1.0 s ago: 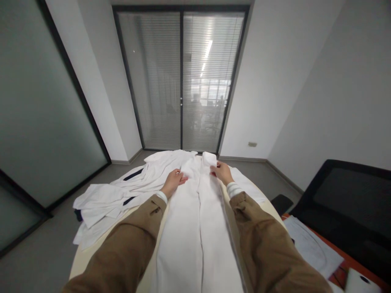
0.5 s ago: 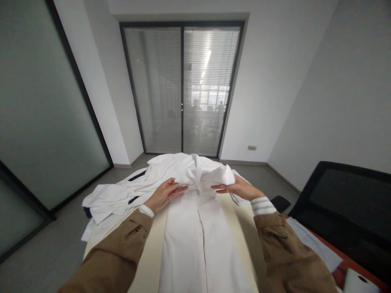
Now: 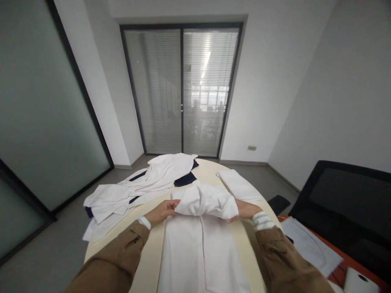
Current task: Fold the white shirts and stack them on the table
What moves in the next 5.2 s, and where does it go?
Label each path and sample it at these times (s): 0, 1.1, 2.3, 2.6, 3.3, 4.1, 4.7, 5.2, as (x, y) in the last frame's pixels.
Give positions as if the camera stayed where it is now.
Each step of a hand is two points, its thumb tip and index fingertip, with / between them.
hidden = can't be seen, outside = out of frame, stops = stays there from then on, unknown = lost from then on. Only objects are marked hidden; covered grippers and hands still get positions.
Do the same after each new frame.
left hand: (180, 215)/(178, 213) (172, 196)/(168, 194) (181, 198)/(175, 184) (179, 228)/(179, 192) (179, 206)/(175, 206) (179, 207)/(174, 192) (178, 194)/(178, 187) (174, 188)/(173, 181)
right hand: (228, 224)/(217, 207) (215, 192)/(217, 190) (212, 195)/(211, 189) (216, 202)/(214, 216) (216, 196)/(217, 190) (216, 211)/(212, 195) (216, 190)/(215, 182) (220, 186)/(216, 180)

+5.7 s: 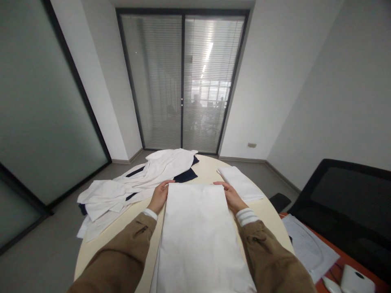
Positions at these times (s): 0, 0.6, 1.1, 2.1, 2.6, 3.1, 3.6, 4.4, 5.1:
white shirt: (199, 233) (199, 234) (195, 225) (196, 215) (194, 215) (194, 214) (193, 215) (194, 207) (193, 207)
left hand: (174, 185)/(175, 181) (171, 185)/(172, 182) (172, 183)/(168, 177) (185, 246)/(192, 211) (173, 249)/(181, 211) (173, 218)/(167, 209) (175, 232)/(176, 214) (175, 208)/(173, 206) (175, 224)/(172, 221)

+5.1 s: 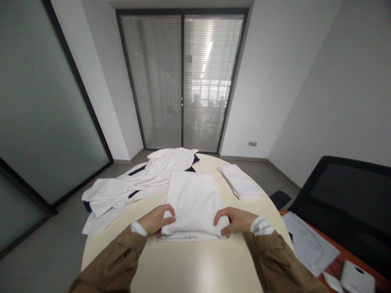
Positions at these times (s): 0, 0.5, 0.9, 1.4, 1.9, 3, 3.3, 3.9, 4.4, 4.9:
white shirt: (194, 203) (194, 204) (193, 205) (195, 207) (198, 214) (195, 218) (200, 219) (196, 211) (199, 211) (201, 211)
left hand: (177, 219)/(174, 216) (174, 230)/(174, 220) (174, 235)/(174, 223) (196, 217)/(200, 202) (202, 229)/(203, 208) (178, 194)/(174, 184) unknown
right hand: (222, 237)/(215, 226) (222, 237)/(216, 225) (200, 207)/(196, 194) (192, 236)/(186, 212) (195, 197)/(194, 185) (210, 193)/(212, 185) (216, 190)/(217, 184) (214, 197)/(211, 188) (218, 200)/(212, 186) (221, 196)/(221, 193)

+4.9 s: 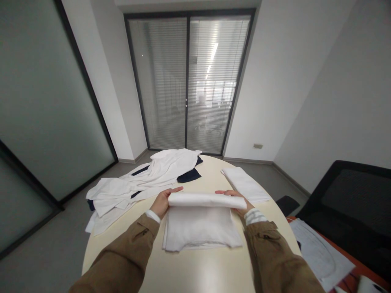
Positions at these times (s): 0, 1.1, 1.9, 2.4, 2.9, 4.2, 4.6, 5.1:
white shirt: (203, 215) (203, 214) (196, 216) (194, 216) (194, 217) (205, 197) (234, 169) (248, 179)
left hand: (180, 196)/(180, 192) (174, 198)/(169, 200) (192, 213)/(191, 196) (194, 212)/(190, 196) (182, 199)/(181, 196) (174, 186)/(179, 185) (189, 204)/(188, 194) (189, 207)/(189, 196)
right hand: (224, 200)/(224, 197) (222, 194)/(218, 189) (197, 204)/(203, 191) unknown

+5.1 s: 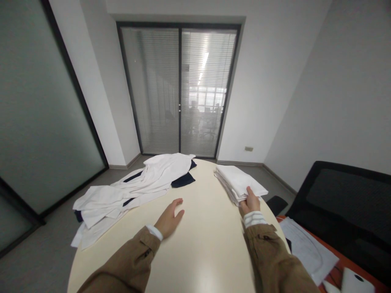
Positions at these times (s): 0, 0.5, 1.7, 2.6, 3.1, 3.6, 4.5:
white shirt: (239, 181) (240, 183) (245, 183) (249, 184) stops
white shirt: (139, 185) (139, 185) (145, 183) (174, 191) (189, 195) (204, 198) (212, 203)
left hand: (183, 211)/(183, 201) (156, 196)/(156, 188) (147, 185)/(148, 183) (196, 216)/(193, 199) (165, 199)/(162, 189) (179, 214)/(181, 214) (186, 215)/(184, 192)
right hand: (247, 186)/(249, 186) (250, 190)/(274, 192) (233, 190)/(230, 189) (198, 201)/(196, 198) unknown

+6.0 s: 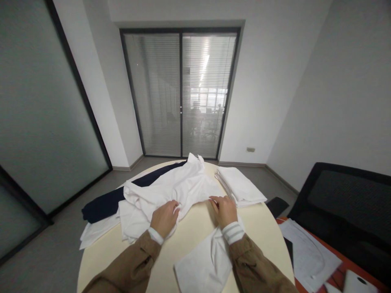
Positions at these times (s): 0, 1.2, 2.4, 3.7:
white shirt: (186, 194) (191, 202) (196, 220) (194, 223)
left hand: (178, 209)/(178, 205) (179, 250)/(180, 238) (155, 209)/(147, 208) (131, 177)/(131, 175)
right hand: (212, 200)/(210, 199) (215, 210)/(221, 192) (204, 286)/(192, 226) outside/(176, 260)

